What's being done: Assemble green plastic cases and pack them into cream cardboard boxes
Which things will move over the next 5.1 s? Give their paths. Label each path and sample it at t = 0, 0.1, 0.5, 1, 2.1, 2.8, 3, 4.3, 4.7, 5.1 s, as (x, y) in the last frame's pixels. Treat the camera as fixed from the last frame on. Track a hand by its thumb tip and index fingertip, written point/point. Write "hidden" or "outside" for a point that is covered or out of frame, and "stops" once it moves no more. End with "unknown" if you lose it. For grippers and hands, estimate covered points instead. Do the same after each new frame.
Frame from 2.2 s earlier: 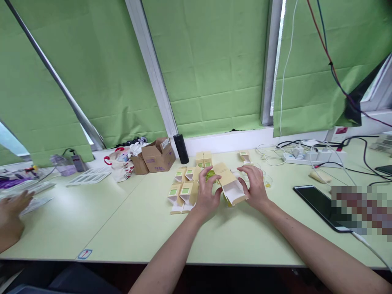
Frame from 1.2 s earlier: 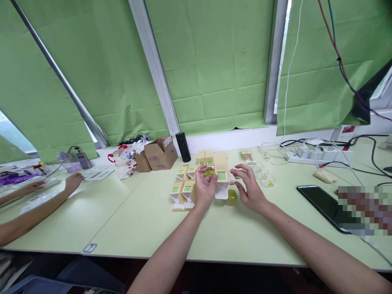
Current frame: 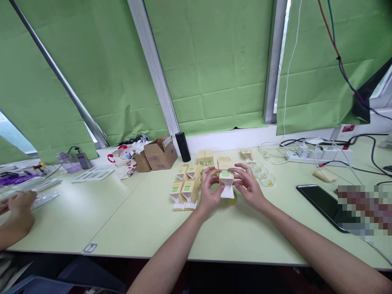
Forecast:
left hand: (225, 184)/(221, 172) (225, 183)/(221, 172) (224, 182)/(220, 173) (224, 182)/(220, 174) (232, 197)/(222, 167) (227, 185)/(219, 169) (225, 184)/(218, 170) unknown

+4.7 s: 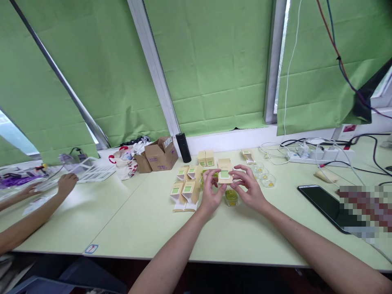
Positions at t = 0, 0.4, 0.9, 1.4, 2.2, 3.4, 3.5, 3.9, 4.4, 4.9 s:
cream cardboard box with green label: (225, 172) (225, 172) (225, 173) (225, 173) (223, 171) (217, 175) (221, 180) (227, 188) stops
assembled green case with clear lid: (232, 198) (232, 198) (232, 198) (232, 198) (232, 198) (234, 193) (236, 191) (239, 189) stops
left hand: (227, 184)/(221, 172) (227, 182)/(221, 172) (228, 183)/(221, 173) (225, 183)/(221, 173) (223, 182)/(219, 171) (218, 182)/(212, 173) (219, 186)/(216, 175) (223, 196)/(220, 181) (222, 182)/(224, 182) (219, 184)/(219, 175)
right hand: (232, 183)/(229, 175) (234, 182)/(230, 176) (234, 181)/(229, 176) (234, 180)/(230, 176) (232, 183)/(227, 175) (234, 196)/(231, 191) (236, 193)/(234, 188) (239, 191)/(236, 186) stops

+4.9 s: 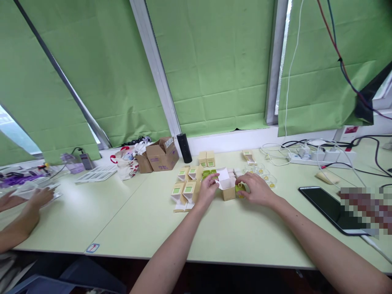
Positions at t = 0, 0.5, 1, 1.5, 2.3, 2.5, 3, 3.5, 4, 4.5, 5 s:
cream cardboard box with green label: (228, 189) (228, 190) (230, 193) stops
assembled green case with clear lid: (240, 189) (240, 190) (242, 169) (231, 180) (232, 186) (232, 187) (231, 188) (232, 191) stops
right hand: (240, 192)/(237, 188) (242, 195)/(237, 188) (245, 171)/(245, 163) (234, 184)/(230, 174) (235, 189)/(232, 183) (235, 191)/(232, 185) (233, 184)/(231, 185) (231, 187)/(231, 191) (232, 186)/(228, 190) (242, 177)/(238, 175) (241, 185)/(238, 174)

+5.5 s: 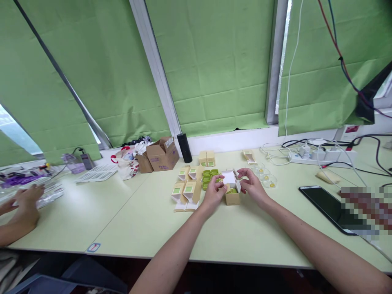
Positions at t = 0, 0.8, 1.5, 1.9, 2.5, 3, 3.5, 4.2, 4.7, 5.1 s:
right hand: (242, 185)/(239, 173) (234, 184)/(235, 174) (232, 186)/(234, 176) (232, 187)/(234, 176) (235, 183)/(235, 181) (236, 189)/(235, 188) (238, 191)/(237, 192) (235, 188)/(237, 190) (236, 189)/(234, 182) (235, 190)/(234, 183)

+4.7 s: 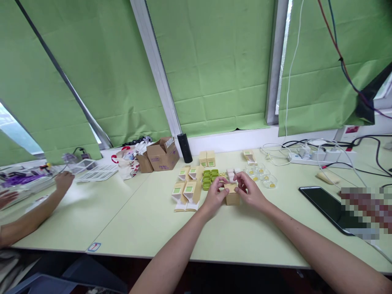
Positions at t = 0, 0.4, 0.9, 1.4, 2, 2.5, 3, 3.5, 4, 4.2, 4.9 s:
cream cardboard box with green label: (232, 195) (232, 195) (229, 194) (230, 193) (230, 191) (232, 191) (226, 173) (220, 158) stops
left hand: (232, 190)/(227, 184) (230, 191)/(228, 183) (225, 183)/(223, 179) (219, 182)/(219, 180) (217, 183)/(219, 180) (231, 197)/(236, 180) (225, 176)/(229, 165) (218, 160)/(223, 155) (221, 163)/(225, 158) (223, 166)/(227, 159) (230, 167)/(227, 159)
right hand: (236, 189)/(234, 182) (235, 190)/(234, 183) (239, 186)/(236, 178) (239, 190)/(235, 177) (245, 192)/(242, 191) stops

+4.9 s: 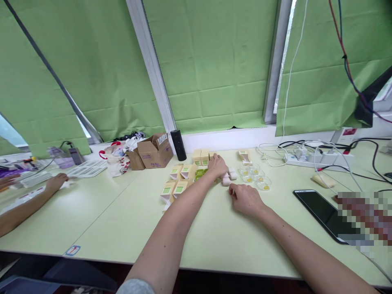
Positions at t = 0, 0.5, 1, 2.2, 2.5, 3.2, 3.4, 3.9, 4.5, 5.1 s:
green plastic case shell: (195, 189) (195, 189) (195, 189) (195, 189) (197, 188) (204, 191) (209, 194) (216, 197) (218, 189) (216, 190)
left hand: (224, 167)/(221, 159) (225, 164)/(220, 156) (226, 162)/(221, 155) (195, 178)/(199, 178) (196, 187)/(198, 189) (199, 192)/(204, 196) (205, 195)/(209, 198) (211, 201)/(216, 203) (213, 193)/(216, 185) (214, 193)/(215, 181)
right hand: (237, 197)/(232, 195) (238, 198)/(233, 195) (238, 198)/(233, 195) (234, 196)/(232, 197) (231, 196)/(230, 194) (229, 196)/(227, 194) (229, 197)/(227, 194) (225, 199)/(222, 188) (227, 192)/(224, 182) (224, 192)/(222, 182)

